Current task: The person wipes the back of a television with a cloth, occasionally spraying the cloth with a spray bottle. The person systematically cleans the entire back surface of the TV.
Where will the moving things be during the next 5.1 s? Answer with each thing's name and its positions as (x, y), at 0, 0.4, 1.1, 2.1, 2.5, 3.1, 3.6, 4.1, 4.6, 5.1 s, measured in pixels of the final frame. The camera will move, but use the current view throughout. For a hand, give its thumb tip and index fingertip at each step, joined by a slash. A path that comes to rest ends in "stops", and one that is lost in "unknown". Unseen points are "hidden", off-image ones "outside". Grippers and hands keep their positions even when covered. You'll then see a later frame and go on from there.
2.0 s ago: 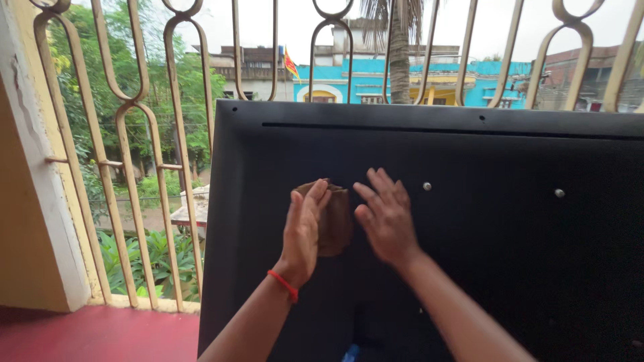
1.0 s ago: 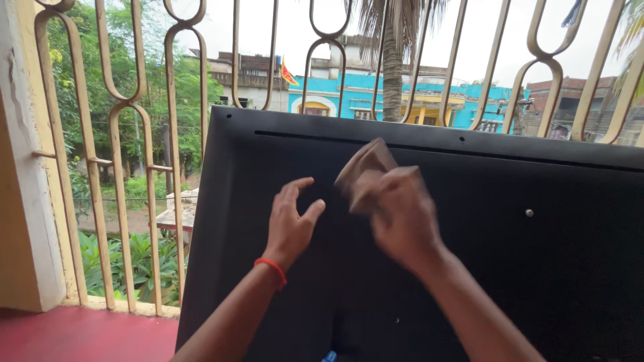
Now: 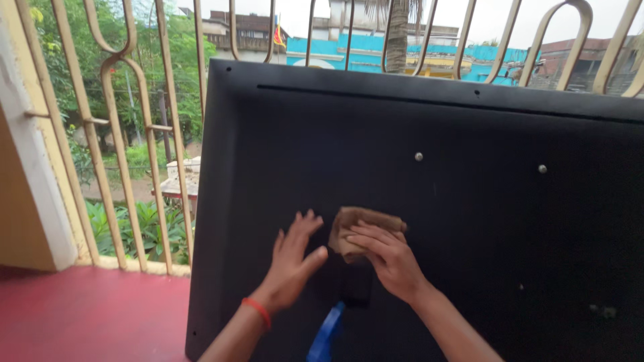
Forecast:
brown cloth: (364, 232) (381, 308) (376, 338) (389, 328) (388, 325) (391, 325) (394, 331) (449, 268) (439, 207) (469, 156)
blue spray bottle: (322, 345) (322, 345) outside outside outside outside outside (340, 286) stops
left hand: (325, 253)/(319, 219) outside/(334, 305) (328, 357)/(338, 336) outside outside outside outside/(323, 335) (309, 339)/(305, 283) (391, 149)/(376, 111) (388, 152)/(378, 118)
right hand: (364, 251)/(349, 238) (405, 303)/(397, 282) (388, 335)/(390, 310) (406, 327)/(402, 303) (409, 324)/(402, 301) (411, 327)/(405, 303) (415, 325)/(405, 307) (473, 262)/(465, 246) (416, 222)/(426, 190) (444, 177)/(458, 144)

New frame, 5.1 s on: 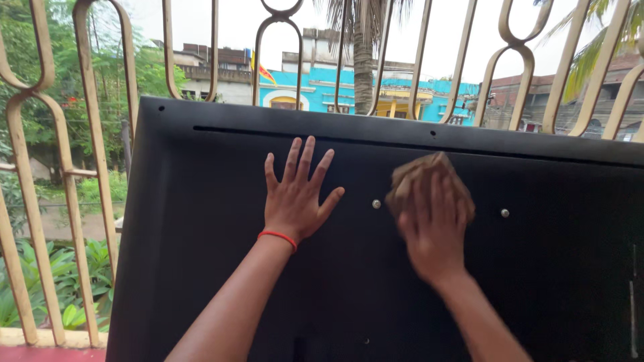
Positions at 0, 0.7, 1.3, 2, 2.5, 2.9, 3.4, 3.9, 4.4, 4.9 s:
brown cloth: (430, 193) (410, 235) (392, 272) (333, 193) (340, 213) (263, 252) (343, 191) (325, 317) (442, 286) (394, 282)
left hand: (341, 189)/(329, 150) (336, 188)/(326, 149) (335, 185)/(324, 145) (294, 167)/(281, 134) (287, 166)/(282, 132) (273, 151)/(281, 127) (296, 179)/(288, 139) (284, 185)/(276, 147) (309, 242)/(290, 199) (305, 240)/(288, 197)
right hand: (404, 217)/(418, 179) (402, 210)/(421, 188) (359, 308)/(366, 260) (291, 205)/(305, 162) (333, 227)/(318, 207) (247, 281)/(238, 253) (321, 222)/(308, 185) (325, 351)/(295, 335) (411, 296)/(417, 262) (384, 307)/(368, 278)

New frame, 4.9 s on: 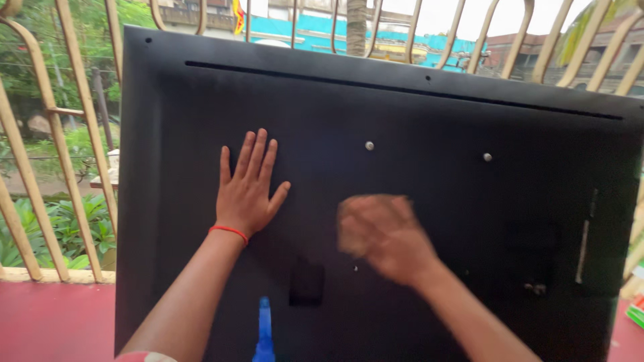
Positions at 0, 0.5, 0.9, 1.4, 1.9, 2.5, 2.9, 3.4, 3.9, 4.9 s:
brown cloth: (372, 225) (391, 192) (364, 230) (413, 104) (328, 82) (505, 99) (396, 86) (366, 80) (456, 104) (390, 151)
left hand: (287, 183)/(271, 140) (286, 183)/(270, 140) (295, 170)/(270, 128) (321, 106)/(295, 66) (312, 111)/(288, 67) (306, 105)/(282, 65) (304, 106)/(282, 65) (303, 109)/(282, 69) (299, 107)/(278, 68) (310, 135)/(293, 91)
right hand: (362, 248)/(347, 221) (360, 201)/(371, 167) (361, 249)/(338, 222) (387, 114)/(397, 79) (299, 93)/(302, 62) (481, 93)/(483, 80) (369, 80)/(368, 77) (335, 82)/(338, 63) (425, 102)/(440, 73) (394, 171)/(369, 150)

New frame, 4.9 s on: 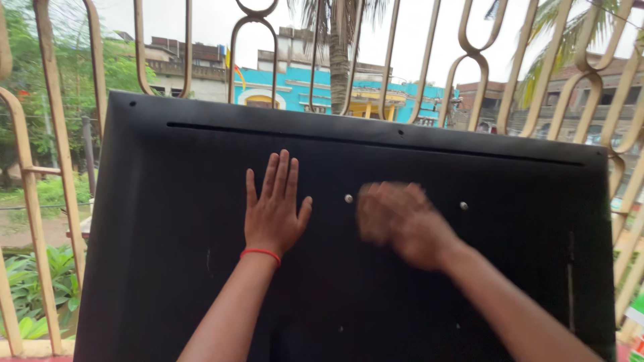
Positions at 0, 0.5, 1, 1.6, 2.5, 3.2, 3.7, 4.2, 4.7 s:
brown cloth: (387, 210) (390, 211) (400, 199) (380, 302) (274, 219) (291, 282) (285, 213) (242, 233) (319, 217)
left hand: (310, 198)/(293, 158) (313, 205)/(297, 165) (313, 208)/(297, 169) (337, 288)/(314, 240) (304, 233)/(286, 189) (317, 315)/(319, 255) (314, 238)/(305, 187) (263, 246)/(254, 201) (348, 240)/(325, 187)
right hand: (392, 229)/(368, 210) (370, 231)/(370, 200) (388, 214)/(388, 182) (368, 320)/(366, 288) (330, 191)/(339, 159) (347, 205)/(353, 180) (351, 210)/(356, 185) (358, 212)/(364, 189) (356, 210)/(362, 184)

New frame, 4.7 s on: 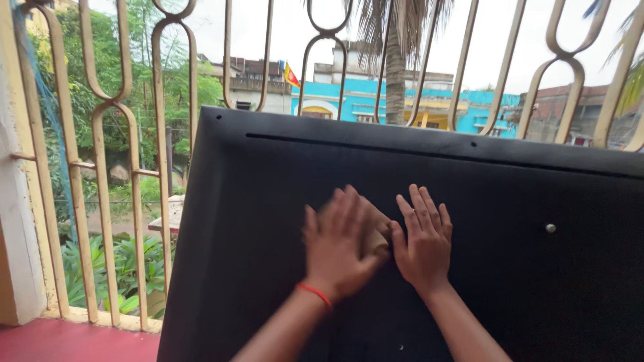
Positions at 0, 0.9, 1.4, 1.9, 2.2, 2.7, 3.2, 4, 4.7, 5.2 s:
brown cloth: (354, 227) (399, 176) (313, 172) (483, 176) (498, 182) (477, 182) (611, 191) (529, 173) outside (563, 221)
left hand: (383, 253)/(361, 198) (302, 166)/(287, 133) (286, 155)/(272, 127) (287, 167)/(269, 135) (326, 159)/(299, 129) (447, 172)/(432, 142) (443, 175)/(430, 143) (438, 173)/(429, 141) stops
right hand: (393, 222)/(400, 197) (370, 165)/(406, 139) (281, 175)/(297, 131) (451, 171)/(450, 164) (476, 169)/(501, 143) (452, 170)/(476, 141) (585, 173)/(608, 151) (504, 168)/(493, 155) outside (539, 227)/(555, 194)

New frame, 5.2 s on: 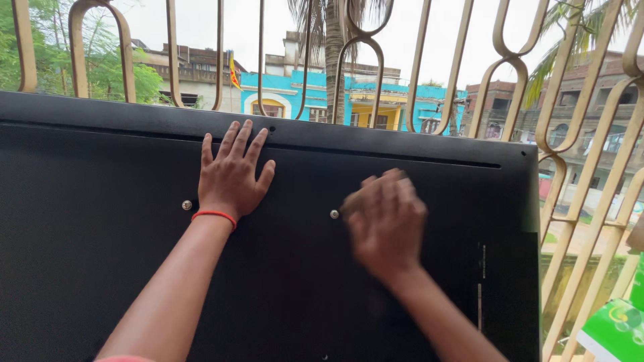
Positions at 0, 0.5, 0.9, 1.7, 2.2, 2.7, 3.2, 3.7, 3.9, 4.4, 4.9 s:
brown cloth: (380, 204) (375, 246) (395, 183) (341, 297) (315, 280) (258, 146) (232, 316) (233, 198) (219, 298) (207, 158) (254, 177)
left hand: (270, 162)/(262, 127) (274, 195)/(256, 154) (276, 197)/(259, 156) (281, 315)/(270, 269) (221, 245)/(232, 215) (197, 191)/(186, 152) (189, 192)/(190, 155) (172, 187)/(170, 149) (172, 188)/(170, 152) (173, 188)/(158, 149) (177, 186)/(169, 151)
right hand: (360, 210)/(375, 177) (355, 251)/(362, 213) (375, 177)/(381, 148) (316, 334)/(311, 294) (287, 307)/(279, 274) (230, 146)/(230, 119) (216, 343)/(192, 331) (213, 213)/(211, 179) (201, 315)/(187, 296) (176, 166)/(169, 141) (230, 186)/(224, 157)

